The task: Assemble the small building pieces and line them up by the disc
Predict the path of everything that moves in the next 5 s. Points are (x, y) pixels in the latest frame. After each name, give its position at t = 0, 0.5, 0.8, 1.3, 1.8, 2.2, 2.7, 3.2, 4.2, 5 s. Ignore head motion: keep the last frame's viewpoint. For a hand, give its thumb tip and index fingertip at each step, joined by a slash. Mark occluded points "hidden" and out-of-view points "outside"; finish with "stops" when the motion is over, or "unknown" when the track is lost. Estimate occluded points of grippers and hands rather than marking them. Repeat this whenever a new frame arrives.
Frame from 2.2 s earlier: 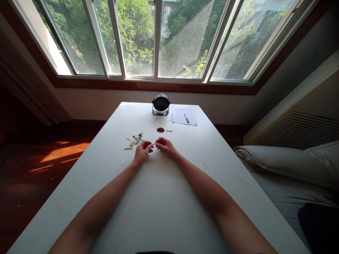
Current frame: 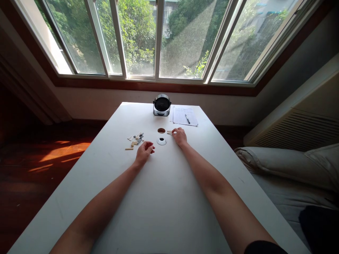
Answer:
long tan building strip: (129, 149) (129, 149) (129, 149) (129, 149) (129, 149) (129, 149) (130, 149) (136, 152) (146, 147) (152, 144)
left hand: (153, 146)/(153, 145) (154, 147)/(154, 145) (153, 147)/(154, 145) (151, 145)/(152, 145) (128, 141)/(131, 139) (125, 146)/(127, 146) (128, 150)/(129, 149) (135, 152)/(134, 151) (145, 149)/(145, 149) (150, 147)/(150, 146)
right hand: (174, 133)/(173, 133) (173, 132)/(172, 130) (171, 132)/(171, 131) (171, 130)/(171, 129) (172, 131)/(172, 129) (172, 130)/(172, 129) (171, 130)/(171, 129) (170, 130)/(170, 129) (167, 133)/(167, 134) (156, 144)/(156, 147)

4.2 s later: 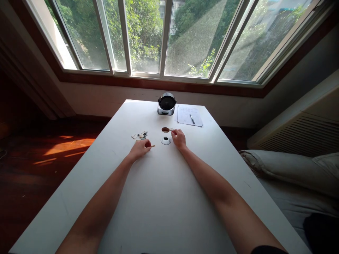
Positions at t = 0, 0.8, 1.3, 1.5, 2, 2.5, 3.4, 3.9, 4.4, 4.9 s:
long tan building strip: (152, 147) (159, 144) stops
right hand: (173, 133)/(172, 134) (162, 144)/(161, 147) (161, 145)/(161, 145) (161, 146)/(161, 145) (161, 146)/(161, 145) (161, 147)/(161, 146) (161, 147)/(160, 145) (161, 147)/(161, 147) stops

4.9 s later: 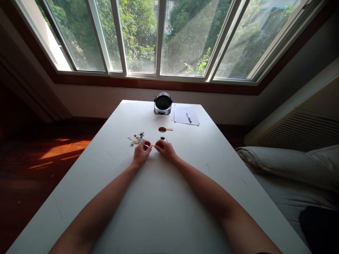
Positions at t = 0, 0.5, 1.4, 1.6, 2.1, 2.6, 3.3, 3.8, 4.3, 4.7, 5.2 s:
long tan building strip: (153, 146) (153, 145) (153, 145) (153, 145) (160, 137) (170, 132) stops
right hand: (156, 147)/(157, 148) (157, 146)/(156, 146) (157, 146)/(156, 145) (157, 146)/(156, 146) (165, 138)/(163, 137) (174, 131)/(173, 130) (170, 132)/(170, 132) stops

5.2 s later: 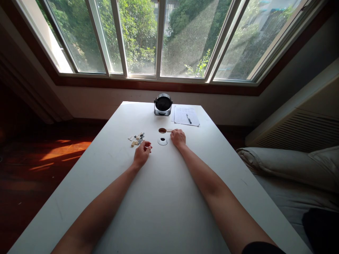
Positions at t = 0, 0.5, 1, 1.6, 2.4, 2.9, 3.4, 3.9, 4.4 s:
small tan building plate: (135, 143) (135, 143) (134, 143) (134, 144) (166, 144) stops
left hand: (151, 147)/(151, 145) (151, 147)/(151, 145) (136, 142)/(136, 141) (136, 144)/(134, 146) (166, 147)/(165, 145) (164, 145)/(164, 143) stops
right hand: (173, 133)/(172, 134) (172, 133)/(172, 134) (174, 133)/(172, 134) (159, 143)/(158, 145) (170, 142)/(168, 143) (167, 145)/(167, 145) stops

